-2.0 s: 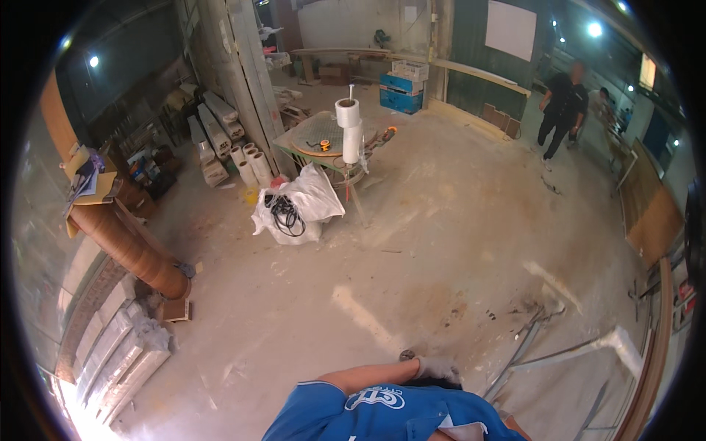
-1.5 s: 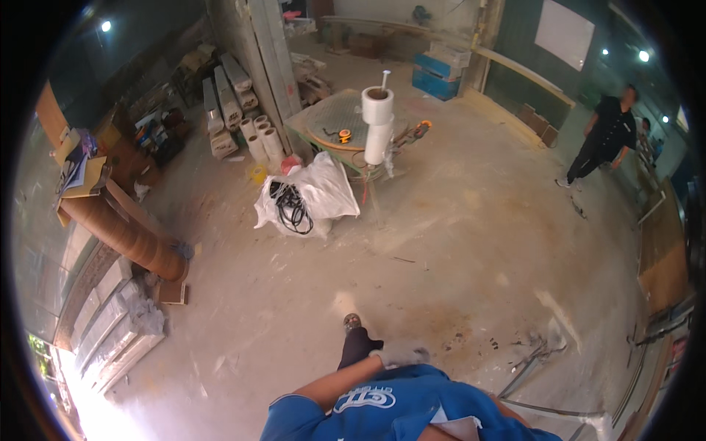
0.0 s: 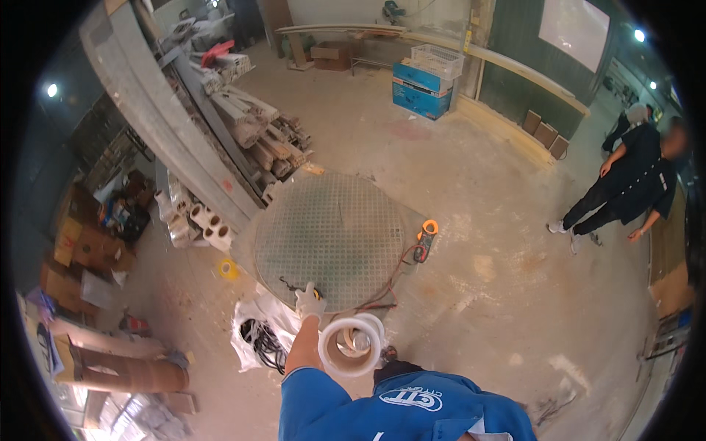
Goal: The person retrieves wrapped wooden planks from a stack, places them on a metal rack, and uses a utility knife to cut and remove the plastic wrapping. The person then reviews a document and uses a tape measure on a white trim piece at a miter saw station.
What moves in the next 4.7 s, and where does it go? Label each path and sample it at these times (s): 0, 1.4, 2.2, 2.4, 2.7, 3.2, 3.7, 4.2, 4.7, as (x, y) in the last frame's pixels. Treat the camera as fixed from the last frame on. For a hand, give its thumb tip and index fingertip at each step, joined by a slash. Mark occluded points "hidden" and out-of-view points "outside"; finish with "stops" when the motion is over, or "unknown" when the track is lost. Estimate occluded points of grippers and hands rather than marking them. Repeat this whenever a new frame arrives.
yellow and black tape measure: (316, 293) (492, 112) (454, 71) (435, 64) (409, 49) (392, 40) (386, 34) (376, 34) (371, 26)
left hand: (325, 303)/(312, 285) (481, 124)/(479, 138) (446, 87)/(443, 89) (428, 80)/(430, 86) (404, 64)/(409, 69) (389, 53)/(391, 56) (340, 45)/(341, 46) (334, 42)/(335, 44) (351, 31)/(352, 33)
right hand: (504, 406)/(503, 402) (493, 133)/(484, 124) (452, 85)/(447, 88) (435, 79)/(431, 75) (411, 64)/(405, 58) (391, 48)/(387, 54) (393, 50)/(392, 54) (378, 44)/(380, 46) (373, 35)/(375, 37)

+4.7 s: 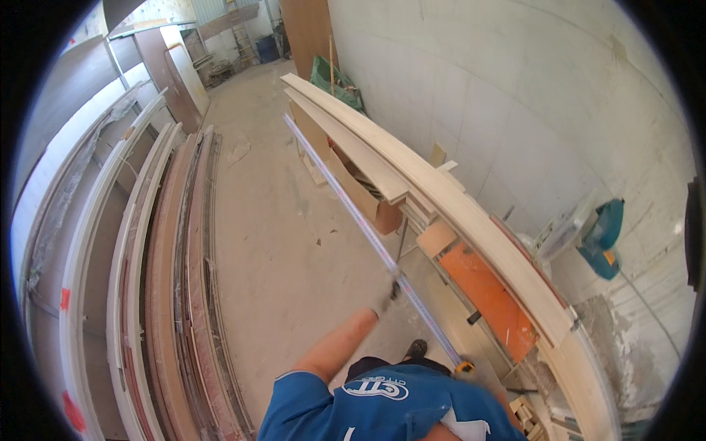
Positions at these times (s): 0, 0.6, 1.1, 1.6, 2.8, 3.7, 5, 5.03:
yellow and black tape measure: (466, 369) (485, 294) (423, 184) (404, 158) (441, 193) (534, 300) (541, 309) (544, 311)
left hand: (400, 267)/(403, 278) (380, 152)/(382, 157) (369, 132)/(372, 137) (320, 196)/(324, 200) (312, 206)/(315, 212) (458, 241)/(456, 246) (494, 261)/(493, 259) (495, 260)/(493, 258)
right hand: (454, 375)/(460, 359) (477, 310)/(482, 308) (415, 180)/(417, 183) (394, 155)/(396, 158) (427, 193)/(433, 196) (527, 307)/(529, 299) (534, 316)/(538, 307) (536, 319)/(541, 309)

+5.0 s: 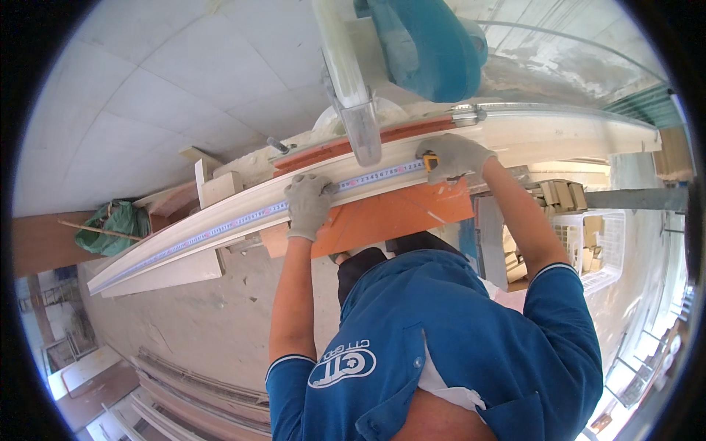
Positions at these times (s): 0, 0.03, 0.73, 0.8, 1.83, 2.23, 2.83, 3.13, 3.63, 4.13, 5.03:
yellow and black tape measure: (431, 162) (436, 158) (477, 151) (474, 150) (375, 171) (374, 177) (371, 183) (336, 180) (334, 177) (336, 167) (422, 145)
long white trim piece: (364, 174) (364, 174) (364, 174) (364, 174) (379, 160) (374, 171) (372, 182) (348, 178) (345, 171) (345, 159) (351, 170)
left hand: (333, 187)/(330, 185) (333, 186)/(330, 184) (351, 181)/(344, 181) (355, 179)/(349, 177) (355, 175)/(353, 173) (349, 179)/(350, 174) (344, 182)/(346, 178) (314, 184)/(315, 179) (313, 180)/(312, 178) (327, 173)/(323, 172) (313, 177)/(308, 175)
right hand: (434, 183)/(425, 159) (440, 180)/(431, 156) (473, 165)/(466, 143) (473, 166)/(466, 142) (487, 137)/(485, 138) (483, 140)/(486, 141) (481, 143)/(485, 142) (455, 141)/(457, 142) (437, 146)/(449, 134) (336, 185)/(323, 156) (421, 159)/(416, 132)

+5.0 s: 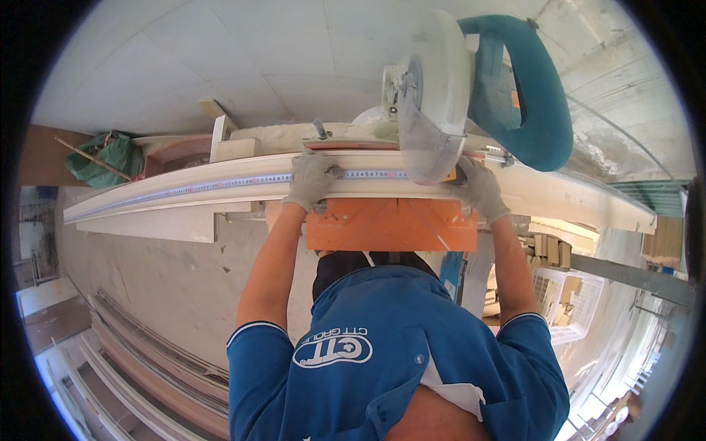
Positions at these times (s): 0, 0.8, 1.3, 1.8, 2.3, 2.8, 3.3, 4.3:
left hand: (339, 171)/(335, 167) (359, 179)/(356, 165) (363, 178)/(359, 166) (365, 170)/(360, 166) (365, 169)/(359, 164) (448, 192)/(445, 158) (443, 182)/(446, 156) (437, 186)/(438, 155)
right hand: (447, 186)/(450, 160) (446, 184)/(449, 159) (447, 185)/(449, 159) (445, 183)/(447, 158) (438, 182)/(441, 157) (446, 183)/(450, 154) (478, 181)/(470, 182) (469, 178)/(463, 177)

